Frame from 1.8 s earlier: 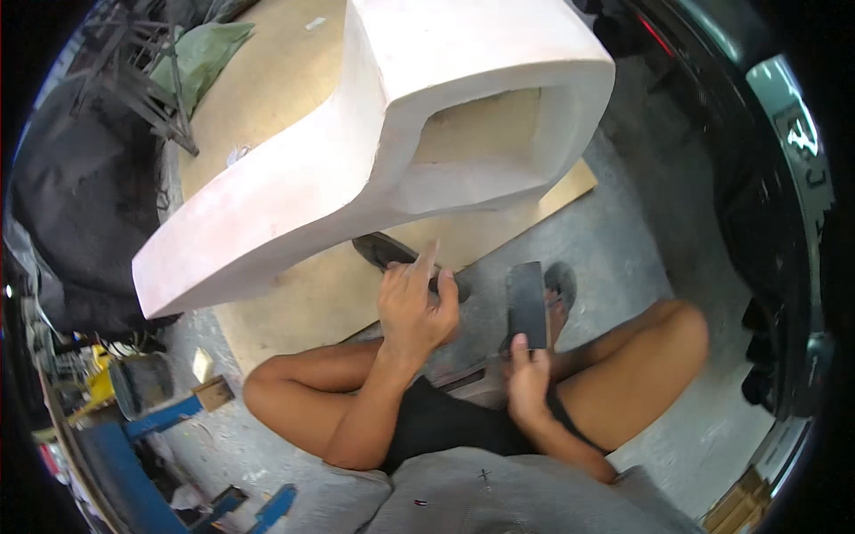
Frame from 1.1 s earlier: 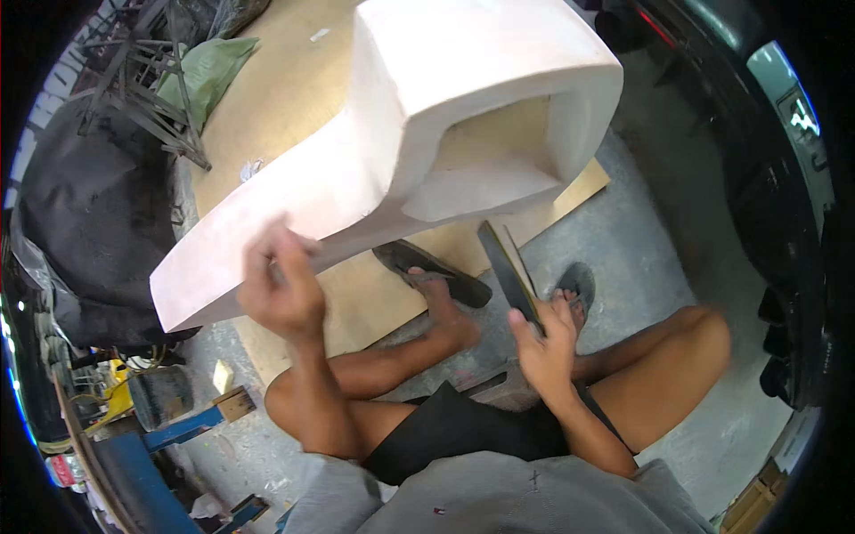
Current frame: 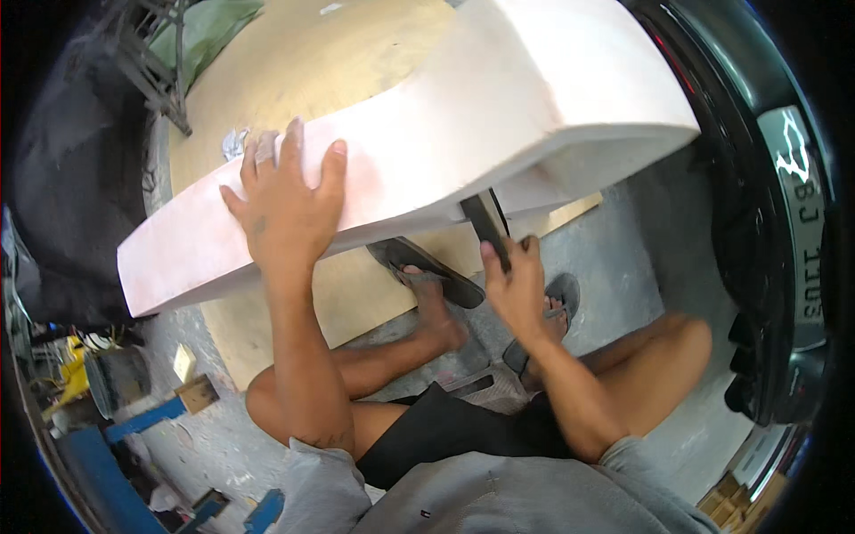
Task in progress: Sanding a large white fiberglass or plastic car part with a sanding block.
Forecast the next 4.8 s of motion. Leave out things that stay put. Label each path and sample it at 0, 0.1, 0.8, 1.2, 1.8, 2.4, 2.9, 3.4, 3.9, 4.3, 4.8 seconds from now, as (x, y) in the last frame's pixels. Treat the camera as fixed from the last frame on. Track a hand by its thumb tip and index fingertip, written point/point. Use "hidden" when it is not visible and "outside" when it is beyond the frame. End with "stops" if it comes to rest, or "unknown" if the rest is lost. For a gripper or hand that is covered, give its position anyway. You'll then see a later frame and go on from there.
putty knife wrapped in dark sandpaper: (488, 226) (493, 233) (527, 318) (492, 223) (467, 230) (525, 253) (531, 255) (450, 216) (448, 203) (469, 214) (474, 227)
left hand: (332, 153)/(283, 128) (310, 161)/(267, 139) (473, 233)/(436, 193) (281, 142)/(270, 126) (320, 149)/(279, 124) (311, 161)/(269, 127) (462, 240)/(422, 198) (251, 166)/(221, 148) (230, 184)/(232, 158) (295, 154)/(252, 125) (297, 152)/(259, 123)
right hand: (484, 256)/(491, 245) (497, 270)/(503, 258) (521, 345)/(513, 342) (502, 254)/(502, 258) (479, 261)/(483, 261) (530, 288)/(522, 307) (539, 295)/(533, 303) (460, 254)/(458, 261) (452, 238)/(454, 254) (482, 250)/(486, 246) (483, 254)/(484, 247)

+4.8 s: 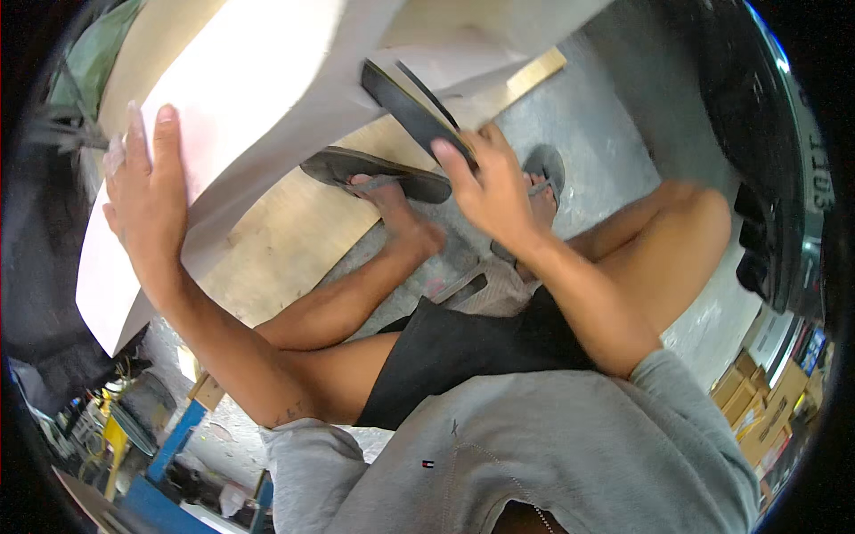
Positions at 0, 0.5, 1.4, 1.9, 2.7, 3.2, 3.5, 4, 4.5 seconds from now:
putty knife wrapped in dark sandpaper: (414, 113) (411, 136) (544, 186) (538, 189) (398, 96) (396, 106) (404, 103) (478, 123) (484, 164)
left hand: (167, 117)/(130, 111) (155, 129)/(129, 119) (420, 135)/(356, 80) (400, 119)/(327, 74) (177, 17)/(171, 20) (227, 19)/(213, 39) (231, 17)/(218, 33) (243, 176)/(210, 147) (467, 172)/(427, 100)
right hand: (433, 144)/(435, 135) (440, 176)/(433, 161) (567, 219)/(554, 259) (560, 224)/(549, 262) (427, 117)/(413, 146) (411, 152)/(412, 166) (415, 154)/(421, 165) (548, 156)/(500, 178) (557, 203)/(545, 238)

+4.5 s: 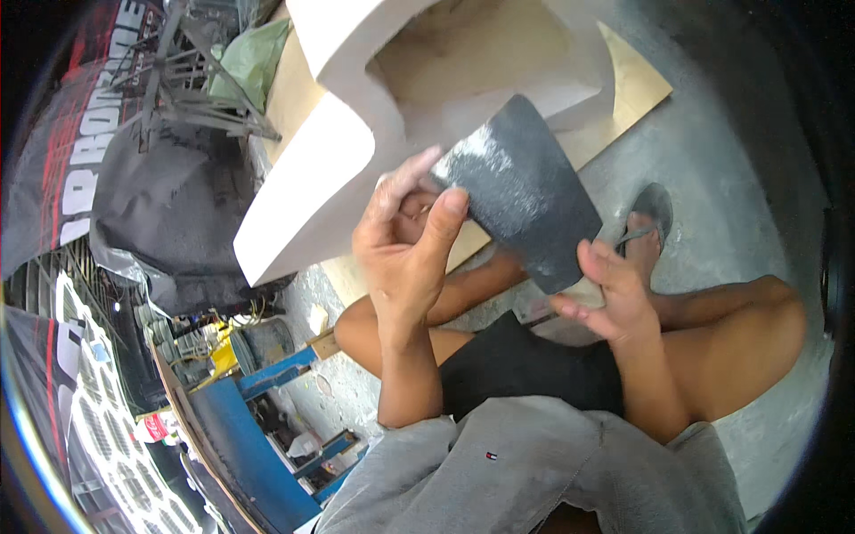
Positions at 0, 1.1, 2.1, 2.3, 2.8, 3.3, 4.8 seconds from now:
putty knife wrapped in dark sandpaper: (518, 192) (421, 303) (484, 156) (474, 143) (463, 150) (425, 139) (576, 98)
left hand: (461, 197)/(431, 151) (361, 333)/(325, 294) (346, 67)/(353, 66) (345, 67)/(351, 62) (348, 96)/(349, 94) (339, 96)/(342, 91) (501, 148)/(443, 116)
right hand: (586, 231)/(574, 263) (485, 325)/(437, 349) (484, 182)/(504, 207) (481, 176)/(498, 198) (476, 189)/(486, 203) (443, 175)/(463, 199) (591, 148)/(595, 190)

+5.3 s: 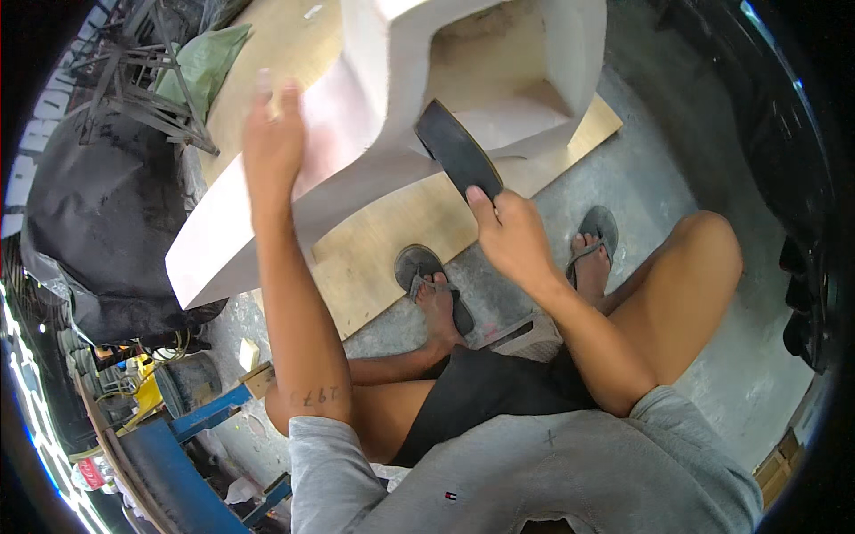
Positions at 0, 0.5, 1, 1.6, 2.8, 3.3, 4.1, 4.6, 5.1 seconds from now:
putty knife wrapped in dark sandpaper: (458, 152) (481, 147) (564, 155) (463, 144) (533, 147) (462, 152) (473, 154) (487, 156) (455, 167)
left hand: (297, 89)/(284, 86) (347, 82)/(316, 85) (466, 186)/(438, 159) (317, 89)/(287, 88) (482, 188)/(441, 153) (323, 107)/(286, 99) (345, 102)/(304, 93) (317, 112)/(290, 99) (343, 96)/(336, 81)
right hand: (482, 195)/(498, 226) (484, 183)/(499, 212) (560, 197)/(560, 238) (475, 183)/(492, 210) (540, 183)/(539, 212) (476, 190)/(495, 211) (476, 181)/(484, 195) (498, 194)/(504, 205) (472, 205)/(480, 213)

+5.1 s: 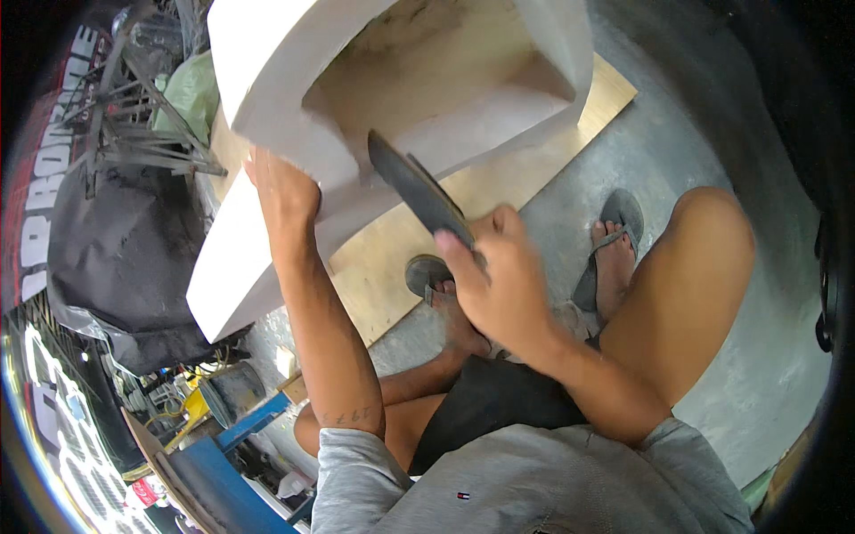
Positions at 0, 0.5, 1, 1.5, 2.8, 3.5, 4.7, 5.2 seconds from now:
putty knife wrapped in dark sandpaper: (421, 195) (427, 183) (441, 169) (445, 199) (511, 169) (469, 141) (424, 178) (437, 158)
left hand: (292, 134)/(287, 114) (275, 99)/(286, 91) (276, 83)/(291, 82) (290, 88)/(294, 79) (444, 227)/(420, 201) (288, 139)/(256, 135) (265, 152)/(250, 143) (280, 145)/(251, 140)
right hand: (442, 240)/(459, 241) (434, 222)/(447, 233) (448, 214)/(466, 236) (443, 233)/(456, 249) (528, 210)/(535, 190) (479, 184)/(495, 186) (435, 223)/(449, 210) (450, 223)/(475, 234)

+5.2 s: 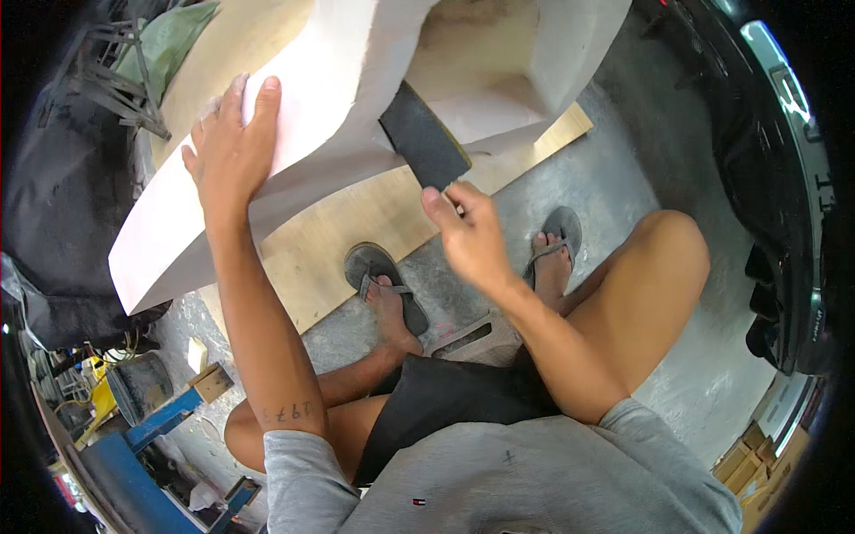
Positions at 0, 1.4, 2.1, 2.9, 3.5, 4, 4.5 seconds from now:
putty knife wrapped in dark sandpaper: (425, 139) (452, 225) (407, 271) (341, 300) (331, 322) (345, 296) (371, 297)
left hand: (275, 87)/(237, 81) (374, 219)/(365, 175) (312, 303)/(301, 255) (224, 323)/(208, 296) (247, 356)/(229, 336) (264, 308)/(253, 294) (276, 296)/(264, 279)
right hand: (427, 202)/(444, 219) (554, 276)/(443, 291) (511, 304)/(459, 364) (435, 363)/(391, 394) (428, 387)/(348, 362) (419, 377)/(388, 392) (429, 334)/(390, 360)

